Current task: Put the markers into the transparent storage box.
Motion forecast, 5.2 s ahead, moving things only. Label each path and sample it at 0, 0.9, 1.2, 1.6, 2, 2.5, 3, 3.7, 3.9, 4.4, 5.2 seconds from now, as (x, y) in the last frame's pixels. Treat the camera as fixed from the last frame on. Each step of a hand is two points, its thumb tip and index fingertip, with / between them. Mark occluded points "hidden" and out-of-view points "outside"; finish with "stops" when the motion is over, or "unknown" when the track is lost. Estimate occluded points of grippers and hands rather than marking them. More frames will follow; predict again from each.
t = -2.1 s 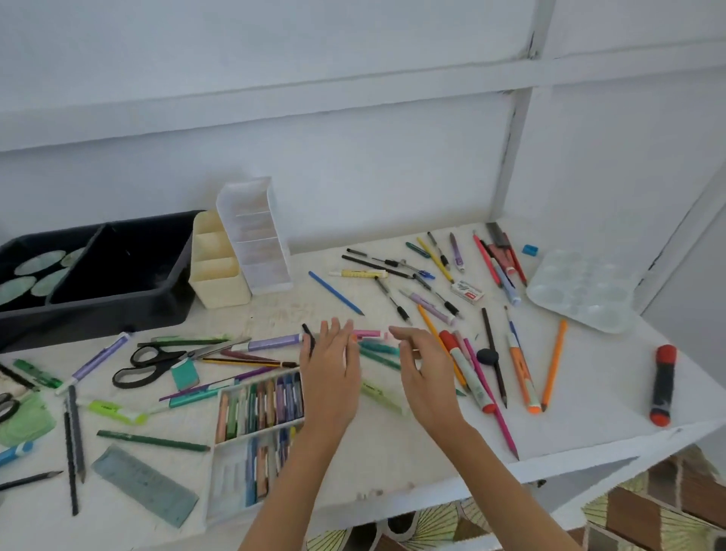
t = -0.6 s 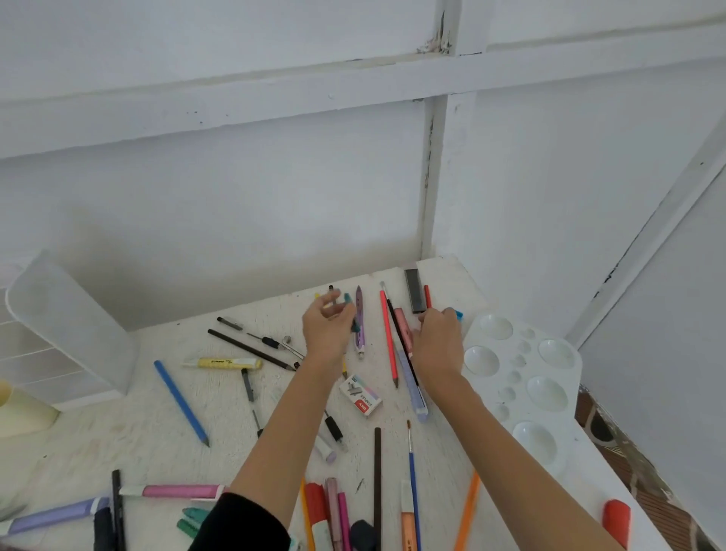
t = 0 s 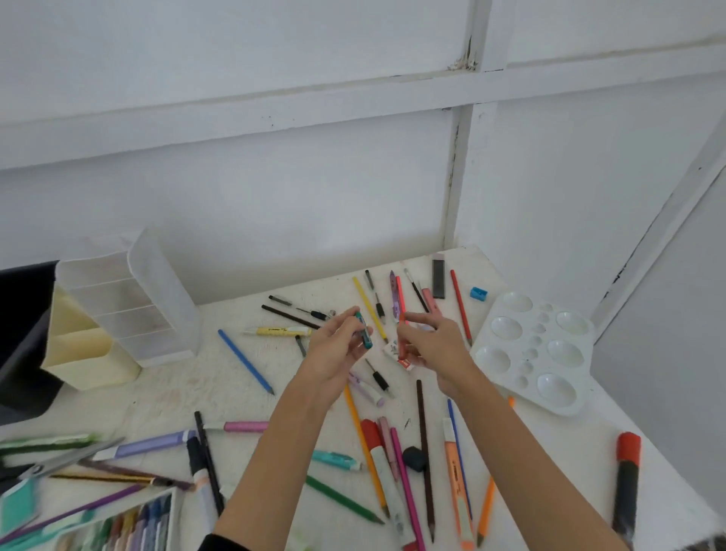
teal oil pastel: (363, 331) outside outside outside outside outside stops
red-orange oil pastel: (402, 337) outside outside outside outside outside stops
dusty pink oil pastel: (388, 445) (388, 445) (388, 445) (388, 445) (388, 445) (388, 445) (388, 445) (388, 445) (388, 445) (386, 443) (382, 411)
left hand: (363, 324)/(362, 311) outside outside outside outside outside outside outside outside/(203, 546) (327, 497)/(314, 448) (291, 523)/(294, 465)
right hand: (397, 329)/(400, 314) outside outside outside outside outside outside outside outside (398, 466)/(388, 447) (358, 415)/(364, 418)

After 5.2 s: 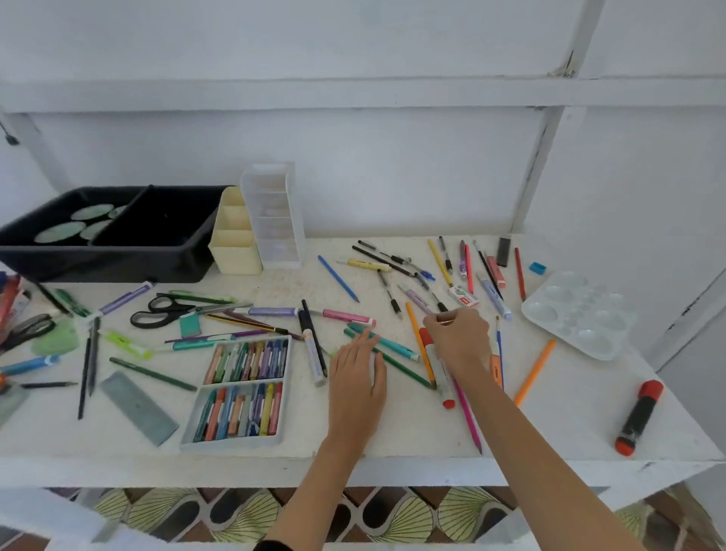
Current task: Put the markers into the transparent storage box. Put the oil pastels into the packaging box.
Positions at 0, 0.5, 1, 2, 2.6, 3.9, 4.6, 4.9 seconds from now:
dusty pink oil pastel: (445, 322) (274, 370) (196, 421) stops
blue pencil pouch: outside outside outside outside outside outside (20, 317) outside
red colored pencil box: outside outside outside outside outside outside (31, 328) (2, 330)
left hand: (379, 355)/(379, 332) (203, 381)/(195, 351) (200, 446)/(174, 376) (160, 436)/(161, 373) outside outside outside outside
right hand: (429, 313)/(432, 319) (272, 352)/(273, 350) (186, 413)/(179, 405) (191, 387)/(183, 410) (17, 340)/outside outside (41, 313)/(49, 311) (9, 320)/(12, 316)

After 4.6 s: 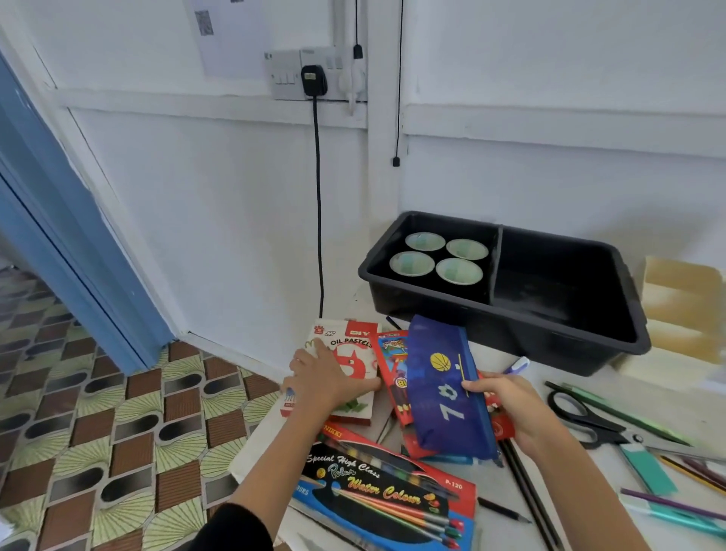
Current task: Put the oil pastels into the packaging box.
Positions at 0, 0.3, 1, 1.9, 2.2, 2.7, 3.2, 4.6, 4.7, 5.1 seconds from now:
red and white oil pastels box: (335, 366) (288, 344) (333, 362) (668, 438) outside outside outside outside outside outside
blue pencil pouch: (447, 387) (413, 380) (380, 363) (348, 354) stops
red colored pencil box: (408, 381) (383, 374) (362, 403) (352, 376) stops
left hand: (380, 376)/(316, 336) (331, 346)/(268, 313) (361, 387)/(320, 316) outside outside outside outside/(725, 509) outside outside outside
right hand: (459, 385)/(457, 381) (429, 385)/(424, 376) (409, 329)/(404, 346) outside outside outside outside outside outside outside

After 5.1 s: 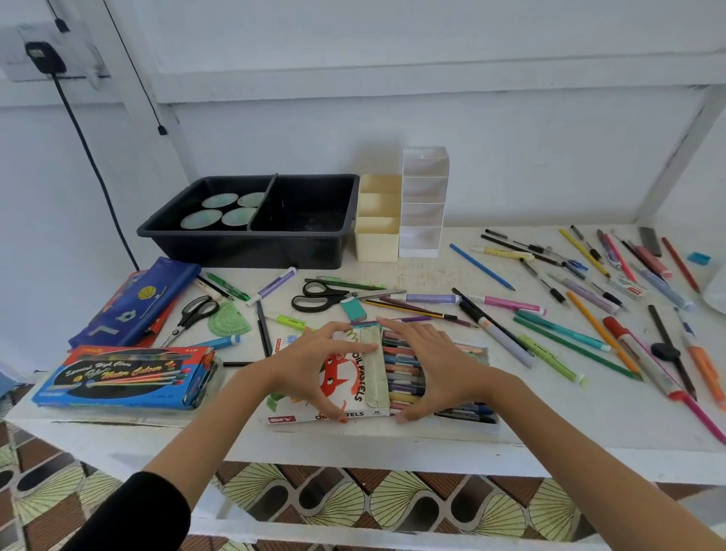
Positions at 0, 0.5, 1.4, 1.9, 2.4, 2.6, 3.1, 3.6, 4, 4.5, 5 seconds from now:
red and white oil pastels box: (329, 375) (333, 379) (354, 379) (386, 340) (436, 301) (439, 298) (438, 296) (458, 250) (532, 187) (570, 164) (544, 190)
left hand: (348, 413)/(377, 344) (354, 417)/(385, 347) (374, 416)/(401, 348) (421, 369)/(399, 283) (398, 264)/(397, 262) (401, 260)/(392, 246) (400, 273)/(390, 252) (419, 269)/(408, 245) (500, 225)/(481, 181) (534, 191)/(528, 164) (537, 230)/(508, 198)
right hand: (392, 416)/(379, 320) (390, 418)/(377, 316) (467, 356)/(461, 369) (404, 346)/(420, 310) (474, 272)/(467, 264) (482, 269)/(481, 249) (468, 307)/(485, 265) (483, 292)/(491, 275) (552, 230)/(565, 213) (570, 214)/(594, 188) (545, 227)/(556, 205)

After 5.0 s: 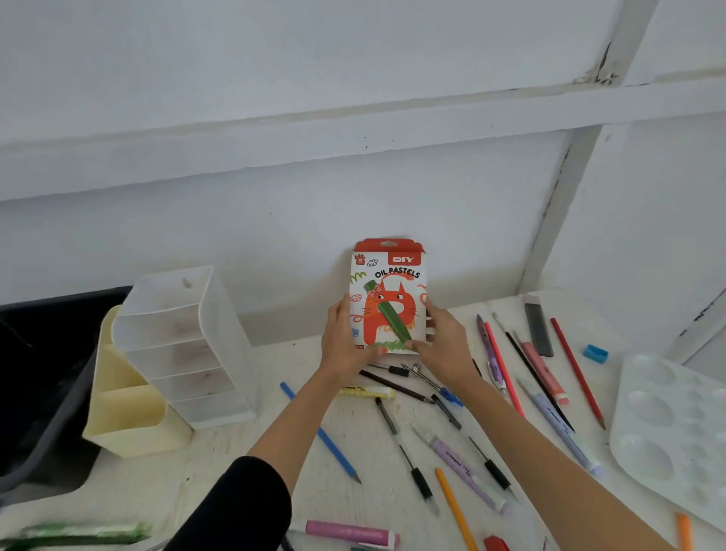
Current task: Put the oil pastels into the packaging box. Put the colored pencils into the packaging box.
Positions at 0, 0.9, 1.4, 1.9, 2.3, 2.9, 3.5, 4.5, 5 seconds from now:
red and white oil pastels box: (388, 298) (343, 365) (338, 371) (339, 378) stops
left hand: (395, 346)/(356, 294) (342, 406)/(298, 363) (299, 416)/(289, 389) outside outside outside outside outside outside
right hand: (406, 339)/(418, 300) (364, 399)/(374, 362) (330, 410)/(321, 388) outside outside outside outside outside outside

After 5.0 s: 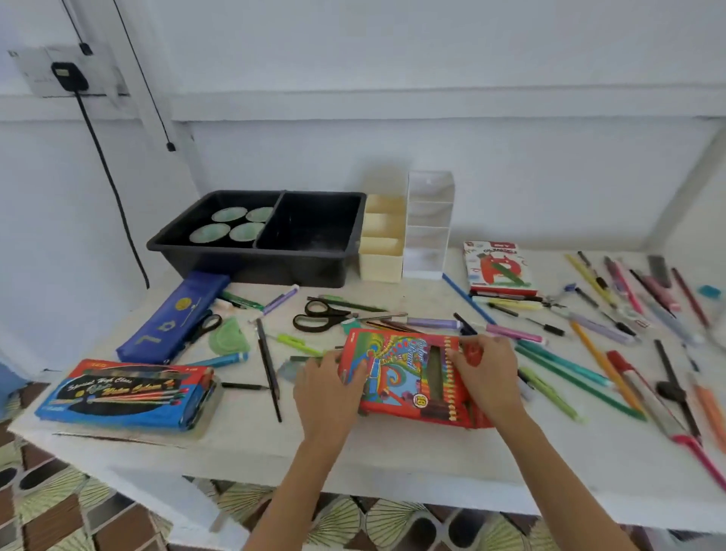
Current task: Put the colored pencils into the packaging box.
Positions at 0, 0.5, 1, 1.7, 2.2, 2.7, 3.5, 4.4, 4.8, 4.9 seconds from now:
red colored pencil box: (415, 377) (459, 430) (451, 420) stops
maroon colored pencil: (433, 337) (433, 337) (433, 337) (445, 322) (541, 369) (529, 400) (479, 396) hidden hidden hidden
purple colored pencil: (392, 343) (392, 343) (392, 343) (378, 346) (436, 328) (409, 380) (408, 380) (536, 401) (478, 393) (468, 393)
left hand: (362, 358)/(342, 355) (427, 419)/(409, 391) (407, 380)/(401, 367) (415, 338)/(416, 329) (467, 321)/(472, 317) (454, 377)/(453, 366) (445, 382)/(447, 371) (443, 388)/(429, 348) stops
right hand: (450, 348)/(460, 338) (468, 427)/(468, 416) (473, 370)/(466, 356) (493, 321)/(486, 313) (607, 351)/(601, 346) (599, 392)/(596, 385) (482, 388)/(482, 390) (607, 382)/(600, 376) (508, 397)/(510, 392) (489, 394)/(489, 390)

